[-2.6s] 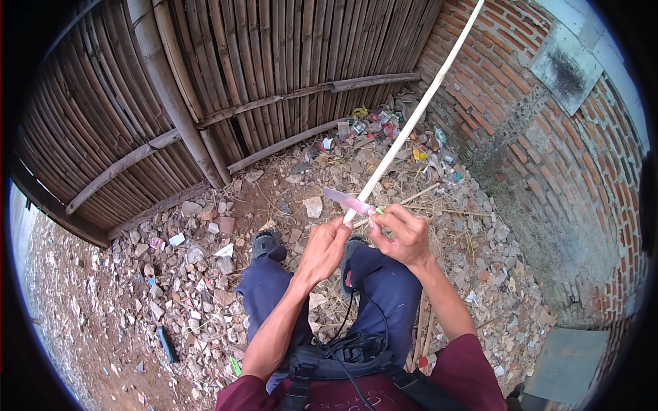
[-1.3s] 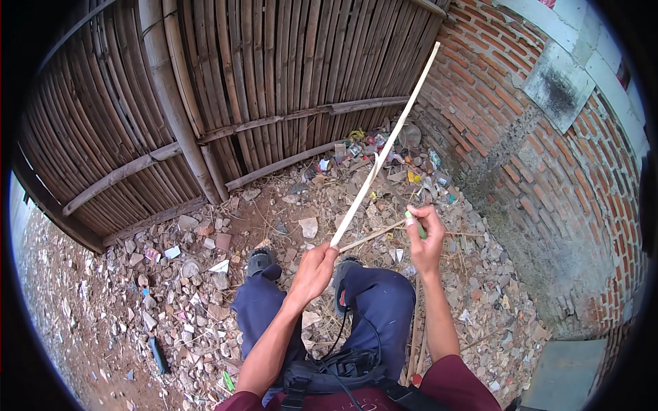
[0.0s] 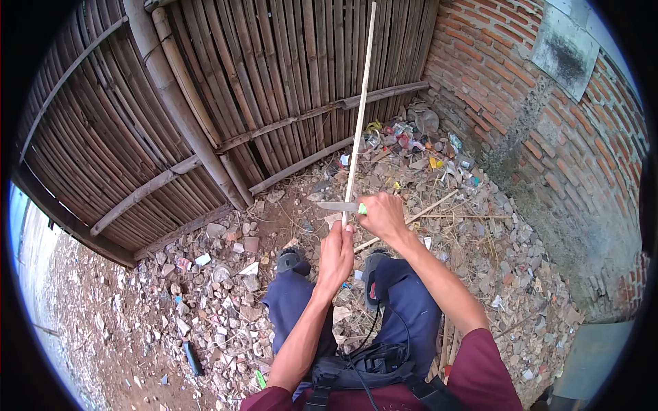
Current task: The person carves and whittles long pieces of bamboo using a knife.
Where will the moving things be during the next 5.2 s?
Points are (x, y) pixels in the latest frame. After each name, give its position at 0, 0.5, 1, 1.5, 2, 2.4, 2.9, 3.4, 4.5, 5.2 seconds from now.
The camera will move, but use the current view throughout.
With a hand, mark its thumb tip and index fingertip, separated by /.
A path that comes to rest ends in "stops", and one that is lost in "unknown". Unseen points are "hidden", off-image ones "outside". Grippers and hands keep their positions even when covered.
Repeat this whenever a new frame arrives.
long pale bamboo strip: (361, 115) (340, 129) (347, 135) (367, 141) (371, 146) (374, 137) (375, 145) (392, 168) (388, 139) (396, 126)
green-handled knife: (350, 208) (342, 216) (346, 199) (358, 184) (362, 179) (362, 181) (364, 183) (418, 162) (403, 157) (375, 195)
left hand: (347, 226)/(347, 233) (342, 225)/(347, 230) (343, 229)/(348, 234) (348, 237)/(349, 244) (352, 245)/(349, 255) (347, 239)/(346, 250) (350, 243)/(347, 256) (348, 269)/(345, 280) (352, 234)/(350, 235) (363, 232)/(359, 244)
right hand: (359, 214)/(359, 207) (353, 217)/(351, 215) (363, 203)/(358, 203) (370, 196)/(365, 183) (376, 188)/(371, 183) (372, 189)/(367, 178) (373, 191)/(370, 187) (418, 170)/(417, 168) (381, 161)/(371, 167) (383, 192)/(377, 188)

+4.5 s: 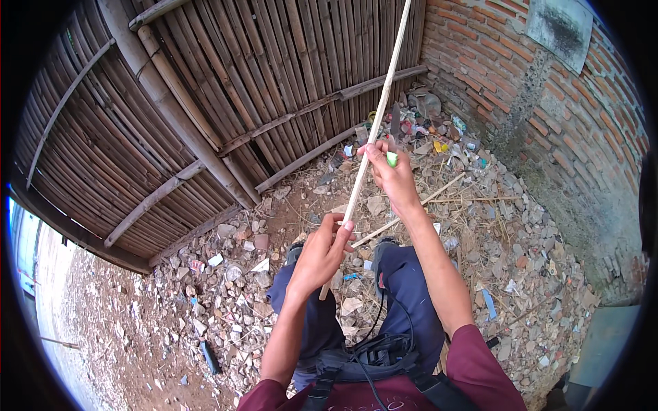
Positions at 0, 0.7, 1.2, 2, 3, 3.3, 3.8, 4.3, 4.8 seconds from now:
long pale bamboo strip: (376, 125) (382, 111) (379, 110) (375, 119) (385, 127) (389, 125) (394, 126) (390, 125) (387, 122)
green-handled knife: (394, 142) (370, 183) (366, 184) (371, 170) (365, 207) (363, 219) (374, 199) (367, 205) (371, 180)
left hand: (347, 223)/(347, 225) (356, 221)/(355, 233) (359, 224)/(354, 232) (350, 243)/(345, 252) (348, 258)/(349, 262) (355, 257)/(351, 260) (356, 258)/(350, 262) (355, 259)/(346, 265) (345, 265)/(337, 271)
right hand: (370, 147)/(362, 155) (378, 179)/(371, 175) (373, 181)/(367, 179) (378, 165)/(368, 168) (369, 199)/(368, 198) (361, 212)/(369, 210) (378, 196)/(378, 196) (372, 199)/(372, 201) (374, 176)/(373, 178)

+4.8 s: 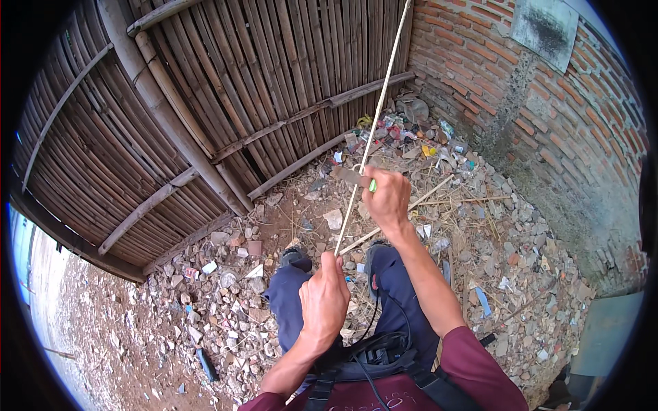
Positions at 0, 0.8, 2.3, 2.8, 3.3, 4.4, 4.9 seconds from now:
long pale bamboo strip: (375, 124) (364, 125) (372, 119) (383, 139) (379, 126) (363, 140) (366, 148)
green-handled knife: (362, 181) (351, 228) (347, 219) (390, 155) (360, 196) (381, 140) (429, 129)
left hand: (340, 262)/(332, 268) (344, 263)/(346, 260) (341, 255)/(335, 252) (340, 277)/(336, 277) (339, 269)/(334, 272) (321, 284)/(316, 286) (317, 293)/(320, 299)
right hand: (364, 177)/(363, 178) (358, 222)/(360, 219) (354, 214)/(353, 209) (392, 156)/(388, 149) (367, 195)/(362, 188) (387, 132)/(383, 133) (408, 145)/(396, 141)

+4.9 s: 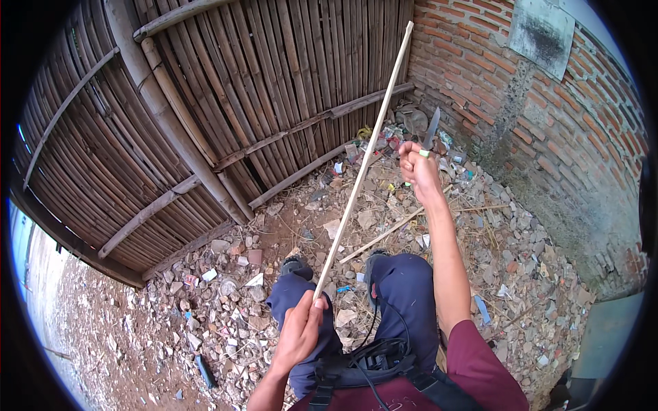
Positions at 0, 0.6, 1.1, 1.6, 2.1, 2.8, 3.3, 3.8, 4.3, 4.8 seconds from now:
long pale bamboo strip: (367, 159) (383, 171) (376, 146) (407, 145) (400, 146) (385, 141) (380, 133) (370, 147) (363, 137) (367, 137)
green-handled knife: (428, 141) (411, 171) (383, 209) (380, 209) (377, 218) (359, 241) (356, 227) (366, 193) (355, 188) (358, 181)
left hand: (319, 299)/(321, 306) (320, 285)/(312, 270) (337, 264)/(344, 269) (348, 269)/(349, 263) (343, 267)/(345, 269) (356, 268)/(350, 269) (351, 261)/(342, 263) (346, 269)/(337, 270) (331, 263)/(324, 265) (341, 262)/(334, 263)
right hand: (407, 156)/(395, 153) (388, 174)/(371, 179) (383, 209)/(371, 202) (386, 210)/(382, 202) (383, 211)/(382, 211) (360, 233)/(362, 232) (361, 220)/(362, 220) (372, 182)/(370, 185) (358, 186)/(351, 182) (366, 170)/(362, 170)

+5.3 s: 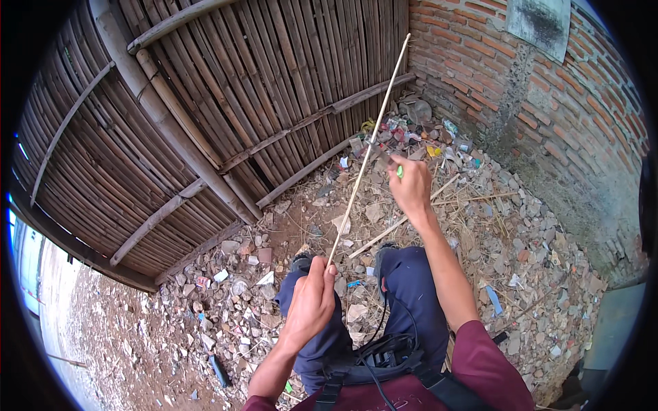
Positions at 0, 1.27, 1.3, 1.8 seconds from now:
long pale bamboo strip: (369, 149) (358, 155) (361, 152) (382, 143)
green-handled knife: (394, 164) (432, 144) (431, 150) (370, 203)
left hand: (331, 268)/(326, 270) (333, 285)/(328, 285) (333, 281)/(328, 281) (345, 271)/(344, 282)
right hand: (396, 167)/(388, 166) (426, 145)/(422, 146) (424, 151)/(419, 152) (375, 199)/(373, 197)

